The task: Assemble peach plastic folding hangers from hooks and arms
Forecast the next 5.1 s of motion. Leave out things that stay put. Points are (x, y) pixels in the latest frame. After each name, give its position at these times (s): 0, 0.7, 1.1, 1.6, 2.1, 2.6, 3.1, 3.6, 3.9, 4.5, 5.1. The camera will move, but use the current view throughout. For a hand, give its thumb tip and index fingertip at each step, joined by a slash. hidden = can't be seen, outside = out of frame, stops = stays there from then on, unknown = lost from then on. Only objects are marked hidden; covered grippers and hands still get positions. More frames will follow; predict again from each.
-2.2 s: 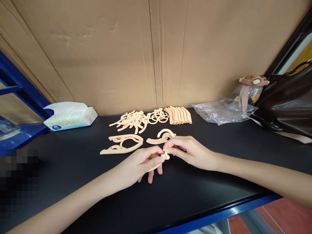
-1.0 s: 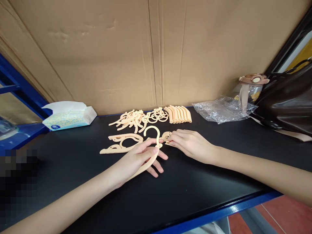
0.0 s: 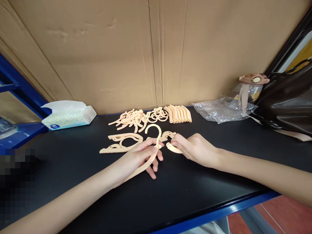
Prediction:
peach curved hanger arm: (175, 150) (177, 153) (181, 149) (174, 143) (172, 152) (171, 150) (172, 150) (172, 154) (173, 156) (174, 157) (176, 156)
left hand: (162, 146)/(164, 148) (163, 147)/(165, 151) (161, 147)/(165, 150) (161, 147)/(165, 150) (161, 146)/(163, 150) (164, 144)/(166, 149) (162, 146)/(168, 150) (163, 151)/(166, 152) (164, 154)/(164, 157) (166, 153)/(163, 160) (166, 154)/(163, 162)
right hand: (175, 144)/(175, 147) (172, 145)/(178, 151) (177, 139)/(178, 149) (172, 147)/(174, 147) (172, 153)/(176, 156) (174, 152)/(179, 154) (173, 152)/(177, 153) (171, 156)/(175, 154) (169, 159)/(177, 156) (170, 160)/(180, 158) (168, 160)/(184, 157)

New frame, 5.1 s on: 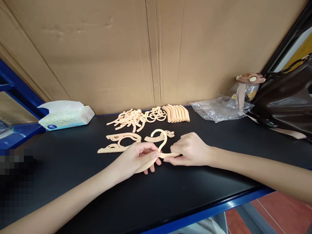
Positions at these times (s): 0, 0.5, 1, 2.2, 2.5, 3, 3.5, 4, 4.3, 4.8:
peach hanger arm with hook: (149, 164) (156, 159) (154, 157) (156, 158) (159, 163) (161, 161) (164, 161) (170, 157) (175, 153) (175, 153)
peach curved hanger arm: (174, 155) (174, 151) (174, 137) (165, 136) (161, 138) (160, 140) (162, 147) (168, 145) stops
left hand: (164, 153)/(161, 161) (158, 161)/(152, 166) (158, 158)/(153, 161) (160, 158)/(154, 160) (161, 163)/(156, 162) (162, 162)/(159, 160) (161, 161)/(162, 152) (159, 158)/(158, 151) (159, 155)/(159, 149) (159, 156)/(160, 143)
right hand: (166, 159)/(181, 156) (166, 161)/(177, 152) (170, 147)/(172, 145) (166, 153)/(165, 148) (165, 152)/(166, 148) (169, 151)/(167, 150) (174, 152)/(167, 153) (182, 146)/(173, 146) (183, 143)/(178, 145) (174, 136)/(173, 135)

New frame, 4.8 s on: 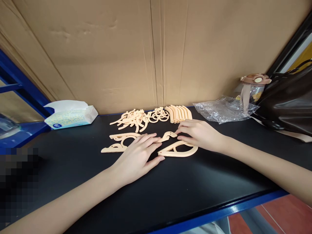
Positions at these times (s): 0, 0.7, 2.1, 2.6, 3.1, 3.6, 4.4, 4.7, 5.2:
peach hanger arm with hook: (180, 154) (180, 154) (176, 152) (173, 149) (173, 145) (173, 148) (172, 151) stops
peach curved hanger arm: (176, 144) (176, 144) (170, 146) (169, 136) (169, 129) (168, 130) (167, 135) stops
peach notched hanger extension: (163, 139) (163, 144) (158, 149) (155, 144) (158, 146) (156, 150) (156, 154) hidden hidden
left hand: (163, 157)/(164, 144) (160, 151)/(160, 148) (155, 150)/(151, 158) (153, 148)/(150, 155) (159, 148)/(155, 153) (161, 154)/(152, 156) (160, 156)/(151, 157) stops
right hand: (178, 136)/(177, 136) (175, 140)/(176, 142) (175, 154)/(178, 154) (174, 150)/(178, 150) (173, 146)/(177, 145) (172, 149)/(177, 148) (171, 153)/(177, 153) (170, 154)/(177, 154) (171, 155)/(178, 155)

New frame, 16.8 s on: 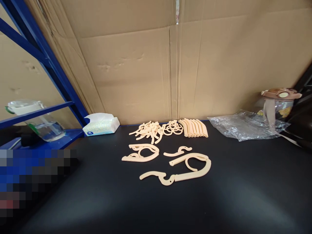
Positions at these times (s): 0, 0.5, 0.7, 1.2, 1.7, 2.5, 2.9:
peach notched hanger extension: (177, 153) (177, 153) (177, 153) (177, 153) (179, 148) (159, 145) (161, 147)

